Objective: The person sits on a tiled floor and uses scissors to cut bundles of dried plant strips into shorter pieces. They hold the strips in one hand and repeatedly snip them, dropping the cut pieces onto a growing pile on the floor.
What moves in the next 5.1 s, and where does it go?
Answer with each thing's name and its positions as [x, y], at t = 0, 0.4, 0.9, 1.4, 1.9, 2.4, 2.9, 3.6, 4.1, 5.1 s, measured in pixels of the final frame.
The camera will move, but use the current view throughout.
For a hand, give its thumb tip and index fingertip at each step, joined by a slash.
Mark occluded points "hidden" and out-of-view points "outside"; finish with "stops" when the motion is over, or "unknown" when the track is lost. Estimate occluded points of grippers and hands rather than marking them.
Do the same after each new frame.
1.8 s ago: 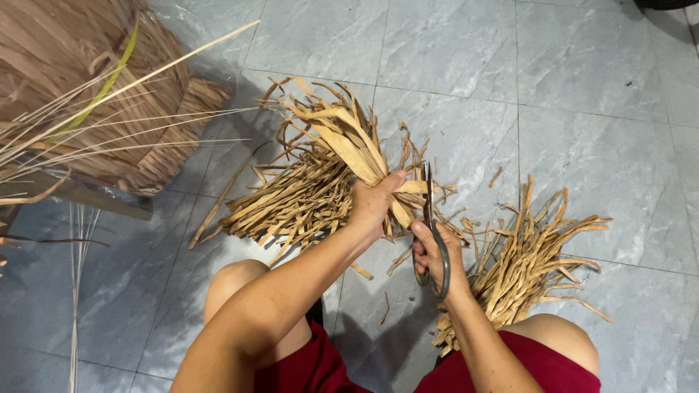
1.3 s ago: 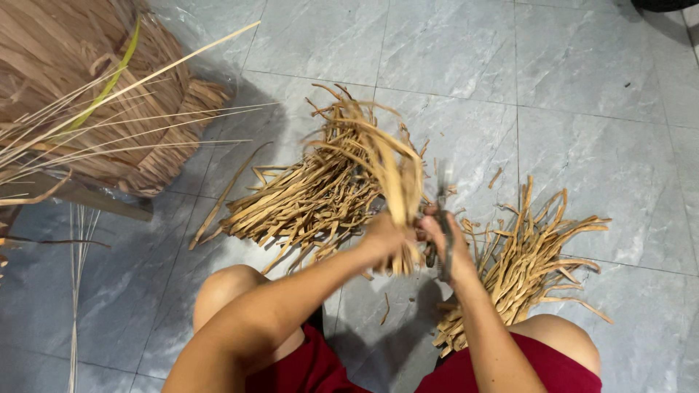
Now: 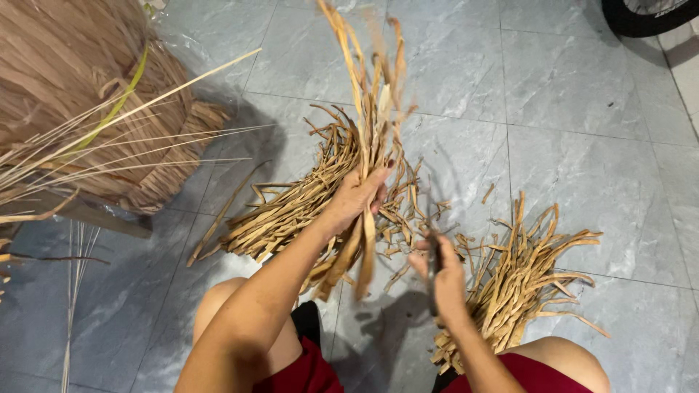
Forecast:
black metal scissors: [433, 246] [443, 242] [443, 244] [442, 238] [438, 241] [443, 243] [463, 241] [506, 232] [515, 235] [489, 240]
bundle of long dried plant strips: [371, 158] [403, 178] [404, 179] [401, 181] [397, 179] [402, 189] [380, 179] [363, 183] [355, 180] [380, 208]
left hand: [386, 172]/[385, 186] [406, 194]/[402, 214] [411, 202]/[400, 218] [413, 206]/[405, 216] [407, 204]/[401, 213] [414, 216]/[405, 225] [394, 195]/[391, 203] [372, 208]/[360, 212] [360, 210]/[354, 211] [367, 238]/[366, 236]
right hand: [410, 259]/[422, 237] [422, 256]/[434, 230] [421, 256]/[438, 232] [421, 253]/[443, 228] [417, 258]/[432, 233] [421, 255]/[445, 229] [438, 251]/[445, 237] [486, 236]/[491, 216] [486, 242]/[496, 223] [467, 244]/[473, 232]

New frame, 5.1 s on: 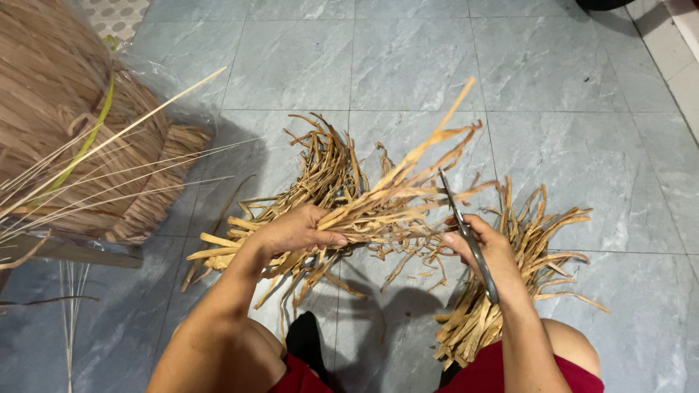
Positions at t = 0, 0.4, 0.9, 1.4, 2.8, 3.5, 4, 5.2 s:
black metal scissors: [464, 229] [465, 226] [472, 222] [473, 217] [490, 214] [425, 229] [439, 223] [522, 236]
bundle of long dried plant strips: [355, 212] [350, 211] [349, 218] [344, 225] [290, 192] [285, 194] [295, 195] [495, 216]
left hand: [345, 243]/[345, 241] [341, 241]/[339, 240] [337, 250]/[334, 248] [327, 257]/[322, 256] [281, 238]/[281, 237] [275, 242]/[285, 236] [293, 233]/[300, 232] [486, 281]/[491, 264]
right hand: [443, 237]/[448, 224] [447, 235]/[447, 229] [458, 227]/[454, 224] [484, 217]/[457, 222] [482, 212]/[468, 212] [428, 231]/[407, 232] [431, 215]/[419, 222] [494, 231]/[514, 214]

